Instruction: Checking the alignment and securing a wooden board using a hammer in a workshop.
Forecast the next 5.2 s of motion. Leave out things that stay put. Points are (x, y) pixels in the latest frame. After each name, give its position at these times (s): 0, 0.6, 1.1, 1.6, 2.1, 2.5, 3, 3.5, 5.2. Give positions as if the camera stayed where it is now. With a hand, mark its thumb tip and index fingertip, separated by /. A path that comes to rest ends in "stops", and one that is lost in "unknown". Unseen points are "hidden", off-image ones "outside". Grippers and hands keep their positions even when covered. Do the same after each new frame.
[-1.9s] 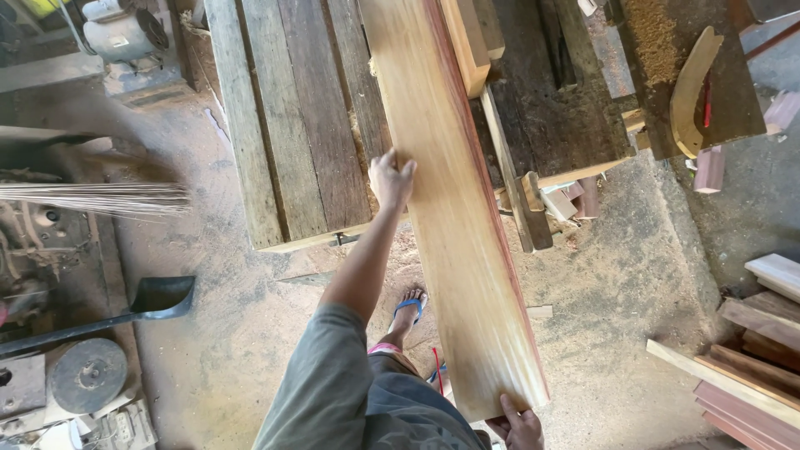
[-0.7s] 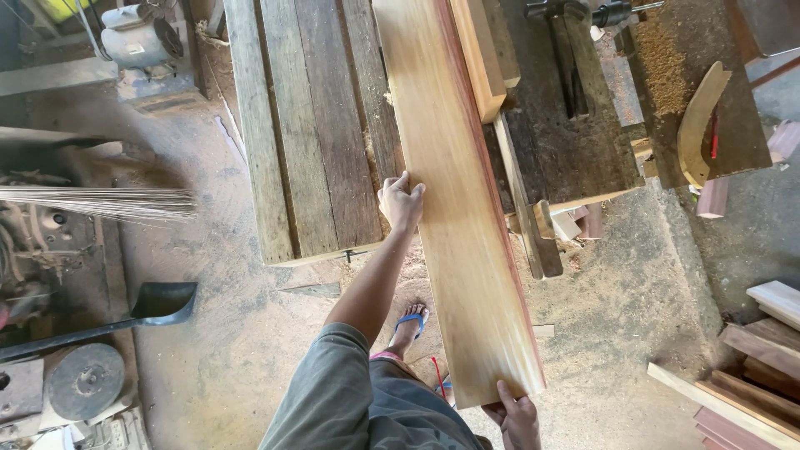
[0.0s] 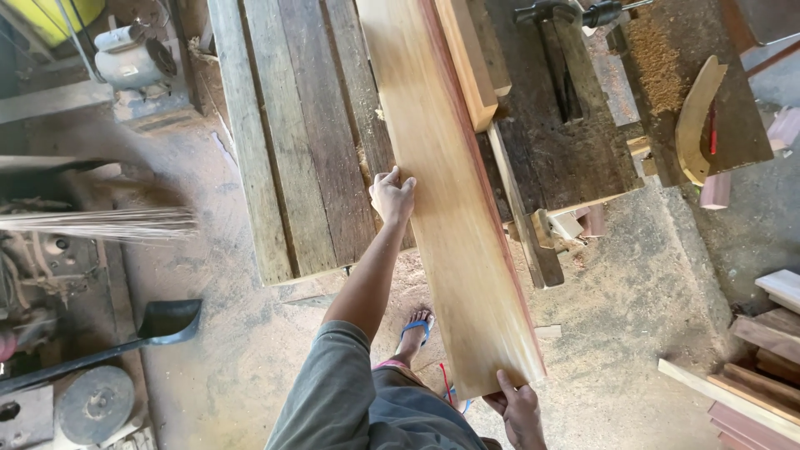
long pale wooden board with reddish edge: (448, 185) (446, 177) (443, 183) (441, 166) (436, 148) (434, 135) (439, 140) (457, 203) (451, 360)
left hand: (414, 179)/(399, 169) (410, 179)/(397, 171) (420, 207)/(408, 197) (418, 192)/(405, 183) (409, 177)/(399, 170) (407, 168)/(395, 160) (409, 166)/(396, 157) (426, 219)/(411, 207) (425, 376)/(422, 365)
right hand: (502, 373)/(499, 374) (501, 364)/(497, 366) (499, 357)/(497, 357) (495, 341)/(493, 343) (488, 323)/(484, 326) (486, 312)/(482, 315) (483, 314)/(479, 312) (501, 369)/(497, 363) outside

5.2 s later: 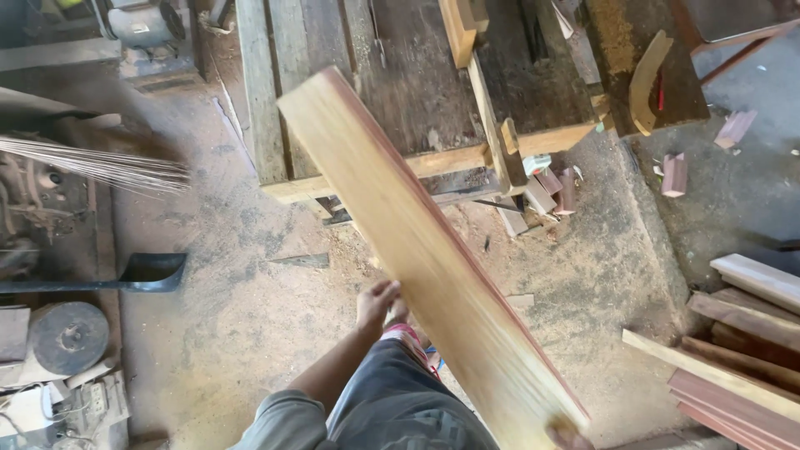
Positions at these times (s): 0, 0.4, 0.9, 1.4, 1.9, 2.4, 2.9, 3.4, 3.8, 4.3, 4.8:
long pale wooden board with reddish edge: (428, 260) (326, 131) (314, 71) stops
black claw hammer: (530, 18) (530, 18) (530, 18) (530, 18) (561, 159) (541, 171) (548, 166) (552, 165) (551, 155) (567, 125) (551, 83)
left hand: (403, 287)/(402, 284) (367, 219)/(330, 212) (507, 184)/(468, 159) (517, 162)/(474, 151) (519, 164)/(475, 153) (520, 163)/(474, 146) (520, 164)/(474, 147) (518, 165)/(474, 148) (517, 159)/(473, 144) (518, 170)/(476, 149) (509, 170)/(464, 149)
right hand: (545, 411)/(542, 410) (435, 271)/(432, 277) (538, 85)/(546, 84) (530, 61)/(547, 49) (576, 211)/(572, 197) (551, 217)/(553, 195) (557, 210)/(558, 189) (559, 208)/(561, 189) (561, 208)/(570, 179) (596, 190)/(599, 154) (552, 132)/(565, 109)

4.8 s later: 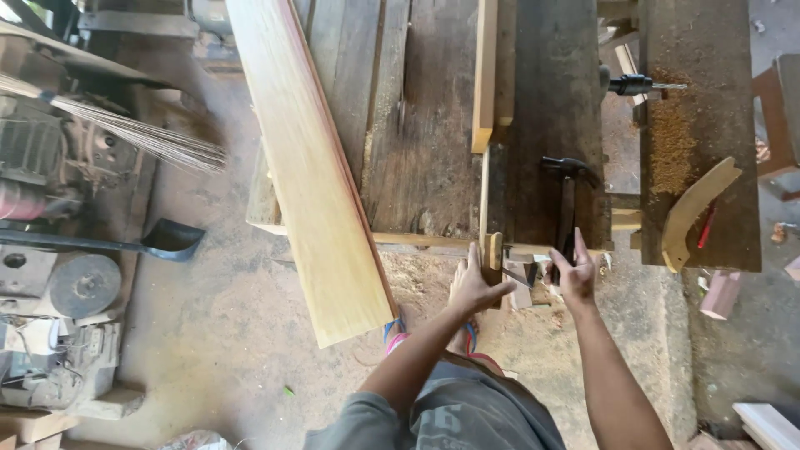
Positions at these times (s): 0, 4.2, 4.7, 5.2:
long pale wooden board with reddish edge: (305, 153) (429, 262) (431, 246) (432, 247)
left hand: (498, 281)/(461, 240) (425, 182)/(407, 161) (427, 169)/(409, 150) (424, 204)/(406, 176)

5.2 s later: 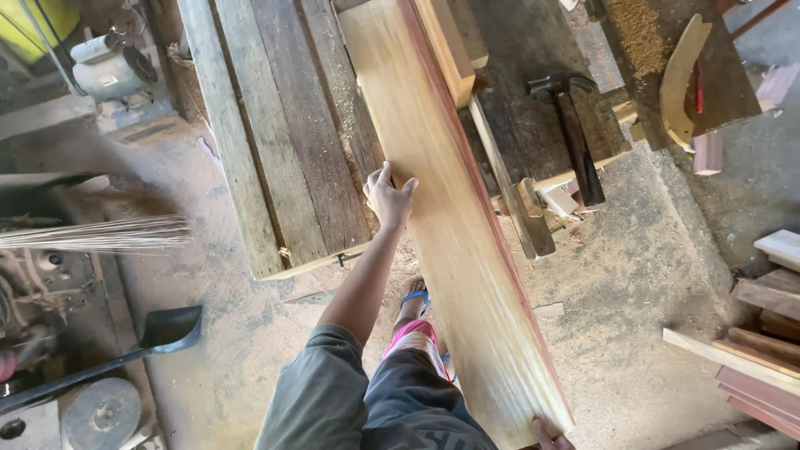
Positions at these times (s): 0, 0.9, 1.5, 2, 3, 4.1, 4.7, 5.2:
long pale wooden board with reddish edge: (450, 220) (441, 202) (438, 195) (439, 187) (432, 166) (441, 192) (503, 310) (475, 358)
left hand: (417, 182)/(387, 162) (411, 165)/(379, 145) (406, 189)/(378, 174) (402, 176)/(374, 162) (392, 149)/(357, 136) (408, 179)/(385, 167) (470, 337)/(439, 310) (508, 422)/(497, 408)
right hand: (537, 429)/(541, 420) (527, 393)/(529, 395) (522, 382)/(523, 382) (518, 365)/(514, 371) (505, 335)/(500, 340) (523, 377)/(519, 377) unknown

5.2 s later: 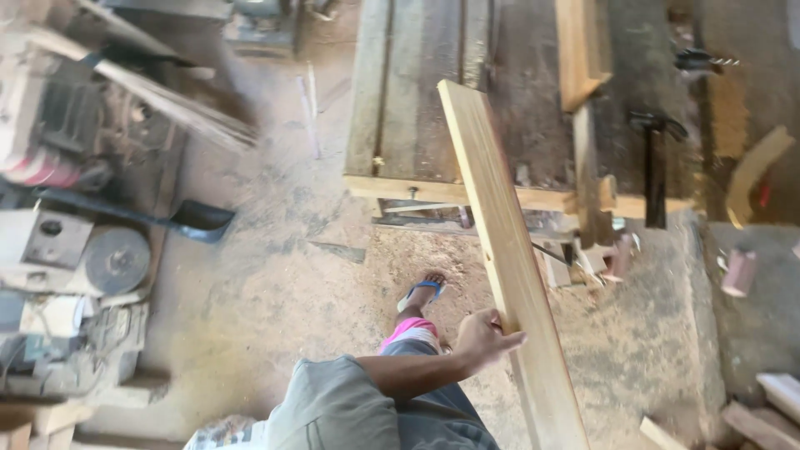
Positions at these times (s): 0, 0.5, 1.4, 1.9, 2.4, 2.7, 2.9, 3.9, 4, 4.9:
long pale wooden board with reddish edge: (512, 269) (466, 215) (378, 117) stops
black claw hammer: (655, 162) (655, 162) (641, 189) (651, 133) outside outside outside outside outside (623, 66)
left hand: (518, 337)/(510, 328) (450, 244)/(450, 247) (444, 177)/(429, 165) (601, 134)/(557, 121) (571, 129)/(547, 125) (572, 137)/(552, 131) (578, 152)/(545, 142) (574, 159)/(538, 151) (573, 156)/(540, 149) (586, 130)/(554, 129)

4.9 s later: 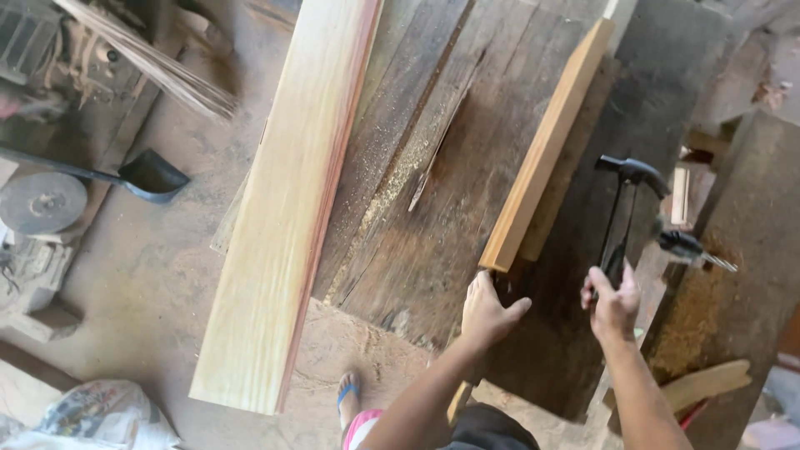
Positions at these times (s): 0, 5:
long pale wooden board with reddish edge: (294, 198) (422, 341)
black claw hammer: (619, 219) (585, 363)
left hand: (516, 300)/(485, 279) (433, 265)/(425, 223)

